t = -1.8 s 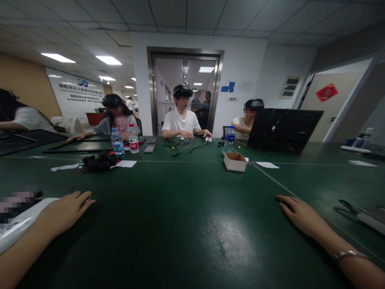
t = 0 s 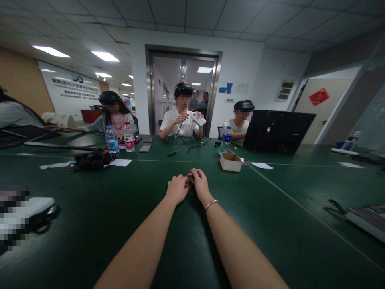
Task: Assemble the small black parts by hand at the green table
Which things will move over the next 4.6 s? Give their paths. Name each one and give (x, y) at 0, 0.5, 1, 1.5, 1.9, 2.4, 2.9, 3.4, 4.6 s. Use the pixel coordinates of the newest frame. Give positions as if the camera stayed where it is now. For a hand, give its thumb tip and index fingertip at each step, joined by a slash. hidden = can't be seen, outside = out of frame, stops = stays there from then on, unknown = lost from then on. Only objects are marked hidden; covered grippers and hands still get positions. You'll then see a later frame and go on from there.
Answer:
black connector with silver tip: (141, 187) (182, 181) (180, 176) (179, 178) (177, 173) (180, 176) (181, 177) hidden hidden
left hand: (190, 186)/(189, 184) (183, 175)/(184, 177) (180, 173)/(181, 173) (180, 172)/(181, 174) (182, 174)/(181, 172) (183, 176)/(182, 173) (184, 177)/(183, 175) (182, 173)/(182, 175) (182, 175)/(181, 172)
right hand: (193, 169)/(191, 172) (191, 173)/(187, 175) (185, 177)/(183, 176) (182, 180)/(183, 175) (183, 175)/(184, 176) (187, 170)/(185, 176) (186, 172)/(185, 177) stops

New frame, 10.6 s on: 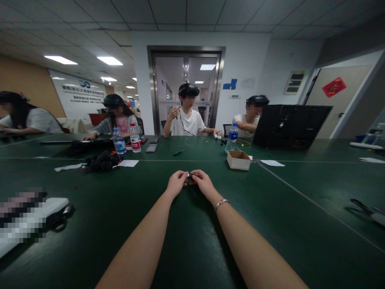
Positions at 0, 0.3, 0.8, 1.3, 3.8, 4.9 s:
small black adapter: (191, 177) (191, 177) (192, 176) (192, 178) (113, 194) (191, 186)
black connector with silver tip: (187, 175) (186, 178) (187, 176) (187, 180) hidden (306, 203)
left hand: (189, 172)/(188, 175) (188, 171)/(187, 177) (187, 170)/(187, 175) (189, 173)/(188, 175) (114, 198)/(118, 196) (192, 188)/(194, 187)
right hand: (192, 176)/(191, 174) (192, 179)/(191, 174) (193, 179)/(190, 174) (192, 180)/(190, 174) (297, 196)/(294, 201) (303, 197)/(309, 206)

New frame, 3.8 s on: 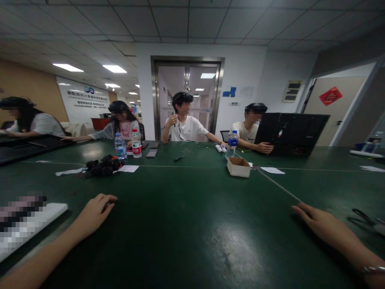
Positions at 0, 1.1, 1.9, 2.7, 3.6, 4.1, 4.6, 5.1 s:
small black adapter: (112, 201) (191, 194) (190, 195) (186, 182) (186, 184) (189, 186) (191, 188) hidden
black connector with silver tip: hidden (307, 214) (315, 216) (203, 197) (197, 190) stops
left hand: (113, 205)/(117, 203) (192, 196)/(194, 195) (192, 196)/(194, 195) (185, 177)/(190, 181) (184, 176)/(189, 181) (189, 180)/(193, 184) (192, 181)/(193, 185) (193, 184)/(192, 186)
right hand: (297, 207)/(295, 212) (303, 208)/(310, 218) (304, 211)/(309, 214) (198, 201)/(198, 197) (194, 192)/(194, 189) (197, 192)/(195, 187) stops

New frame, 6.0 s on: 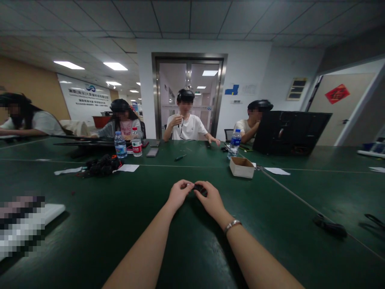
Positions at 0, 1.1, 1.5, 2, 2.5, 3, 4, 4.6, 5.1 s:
left hand: (195, 184)/(193, 186) (196, 184)/(195, 184) (194, 182)/(193, 184) (194, 183)/(193, 184) (197, 191)/(195, 187) (196, 186)/(195, 184) (194, 181)/(193, 189) (192, 180)/(191, 192) (195, 185)/(193, 181)
right hand: (197, 191)/(194, 185) (199, 183)/(198, 185) (199, 183)/(199, 184) (198, 184)/(198, 185) (199, 184)/(198, 185) (198, 184)/(197, 186) (199, 184)/(198, 185) (198, 189)/(196, 182) (199, 188)/(198, 182)

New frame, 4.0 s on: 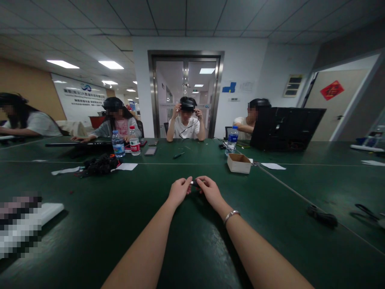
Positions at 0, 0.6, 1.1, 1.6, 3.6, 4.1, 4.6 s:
small black adapter: (191, 183) (190, 182) (190, 180) (190, 181) (224, 187) (189, 188) (189, 187)
black connector with silver tip: (196, 183) (198, 183) (199, 181) (198, 182) hidden hidden (62, 215)
right hand: (196, 179)/(196, 180) (196, 185)/(194, 178) (197, 184)/(196, 178) (196, 186)/(196, 180) (226, 189)/(222, 188) (190, 190)/(186, 189) (190, 189)/(186, 188)

